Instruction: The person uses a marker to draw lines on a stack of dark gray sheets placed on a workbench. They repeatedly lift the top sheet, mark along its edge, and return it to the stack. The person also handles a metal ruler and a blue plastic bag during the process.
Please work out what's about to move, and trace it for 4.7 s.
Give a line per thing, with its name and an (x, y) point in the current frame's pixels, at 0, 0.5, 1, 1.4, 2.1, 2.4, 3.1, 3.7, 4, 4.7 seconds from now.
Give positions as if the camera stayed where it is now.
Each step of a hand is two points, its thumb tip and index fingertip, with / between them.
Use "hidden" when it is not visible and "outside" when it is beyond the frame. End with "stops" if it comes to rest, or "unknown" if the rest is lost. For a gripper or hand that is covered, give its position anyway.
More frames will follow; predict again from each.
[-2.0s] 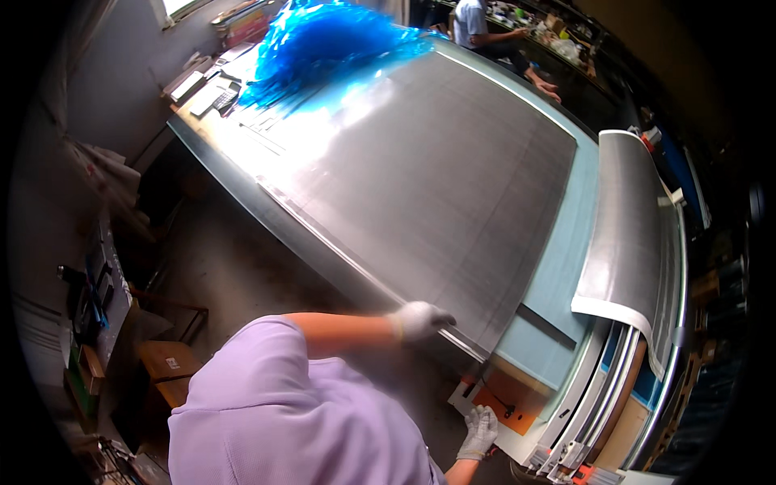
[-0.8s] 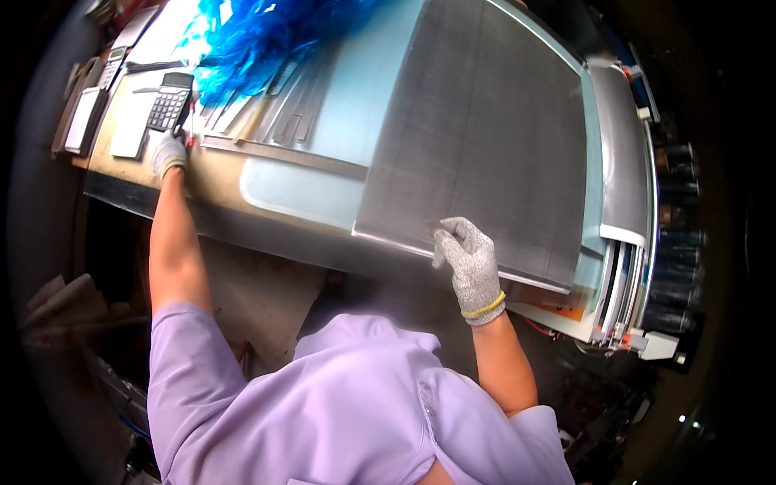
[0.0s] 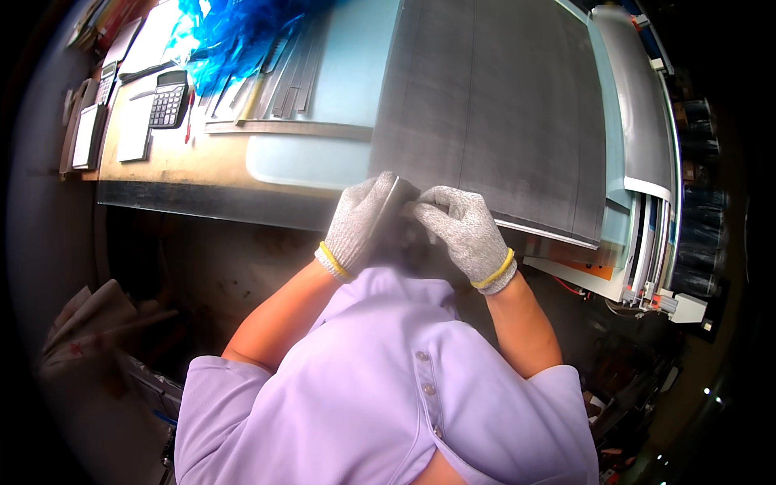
small metal blade: (410, 209) (414, 225) (356, 205) (314, 181) (278, 175) (300, 185) (312, 178) (280, 227) (245, 229) (179, 232)
small dark metal block: (395, 204) (396, 224) (269, 204) (221, 161) (205, 120) (200, 113) (191, 97) stops
left hand: (409, 237)/(412, 196) (409, 247)/(410, 216) (264, 188)/(274, 199) (224, 157)/(217, 169) (202, 117)/(214, 129) (205, 89)/(201, 98) (239, 217)/(234, 202) (268, 302)/(265, 300) (325, 444)/(326, 457) (148, 310)/(143, 304)
right hand: (418, 207)/(408, 211) (419, 227)/(408, 236) (371, 192)/(356, 211) (321, 169)/(313, 184) (284, 165)/(280, 179) (307, 176)/(303, 186) (319, 167)/(313, 178) (278, 223)/(271, 222) (223, 295)/(222, 291) (178, 232)/(181, 230)

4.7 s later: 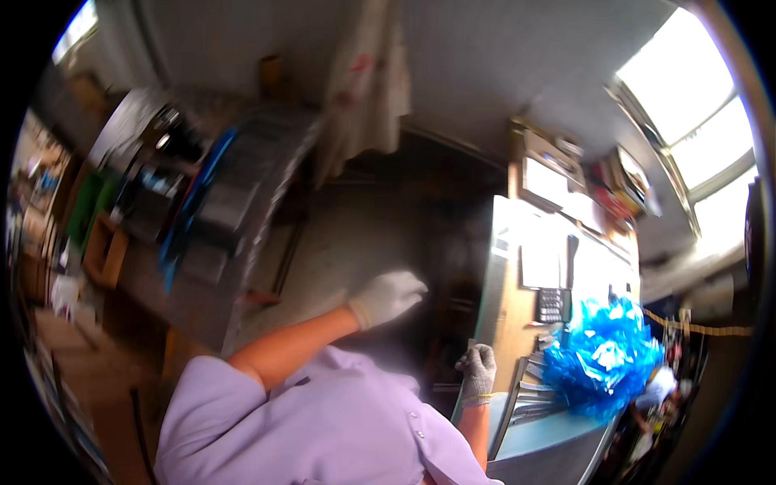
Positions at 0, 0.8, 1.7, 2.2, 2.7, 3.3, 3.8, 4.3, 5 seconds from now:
small metal blade: (470, 346) (502, 311) (530, 281) (602, 221) (612, 207) hidden hidden hidden hidden
translucent plastic blade case: hidden hidden (638, 118) (593, 192) (574, 217) (574, 219) (580, 212) (627, 98) hidden
left hand: (417, 297)/(421, 288) (601, 113)/(602, 105) (627, 128)/(639, 126) (582, 188)/(587, 193) (564, 207)/(572, 213) (560, 205)/(568, 212) (570, 206)/(570, 212) (624, 108)/(620, 108) (608, 77)/(604, 64)
right hand: (471, 346)/(471, 348) (503, 315)/(504, 315) (531, 282)/(533, 285) (605, 231)/(611, 231) (617, 217)/(621, 215) (603, 216)/(610, 212) (596, 213)/(600, 206) (562, 274)/(563, 271) (545, 279)/(542, 277)

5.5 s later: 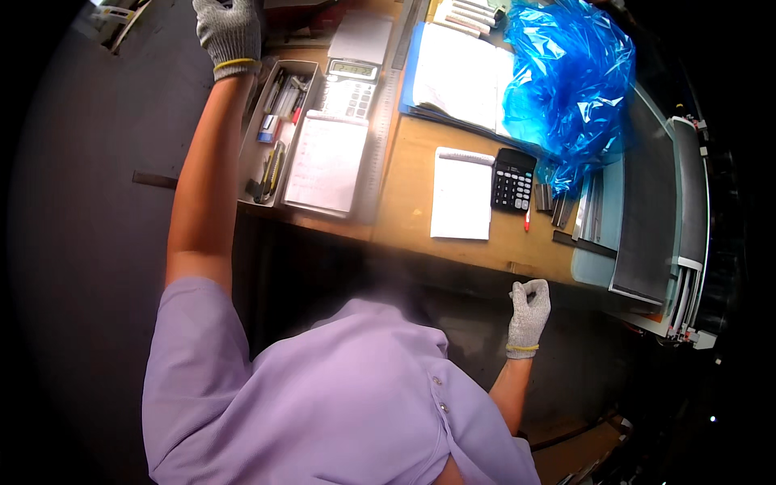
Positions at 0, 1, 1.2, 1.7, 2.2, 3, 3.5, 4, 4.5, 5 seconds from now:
large dark gray sheet: (647, 206) (647, 206) (647, 206) (647, 206) (647, 206) (647, 206) (634, 225) stops
left hand: outside (533, 299)/(554, 272) (539, 298)/(564, 281) (548, 298)/(569, 283) (547, 303)/(569, 286) (578, 285)/(580, 271) (591, 274)/(588, 270) (602, 280)/(596, 269) stops
right hand: (516, 284)/(520, 291) (589, 375)/(586, 389) (590, 373)/(588, 387) (594, 370)/(594, 384) (609, 355)/(610, 365) (613, 288)/(619, 279) (620, 283)/(620, 282) (617, 282)/(618, 282) stops

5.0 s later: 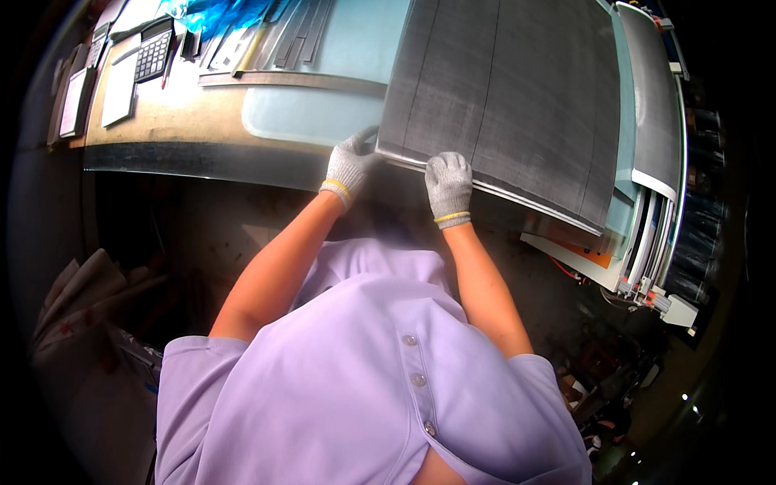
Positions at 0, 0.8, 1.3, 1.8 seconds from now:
right hand: (429, 167)/(432, 164) (402, 161)/(409, 153) (400, 155)/(403, 154) (398, 158)/(401, 159)

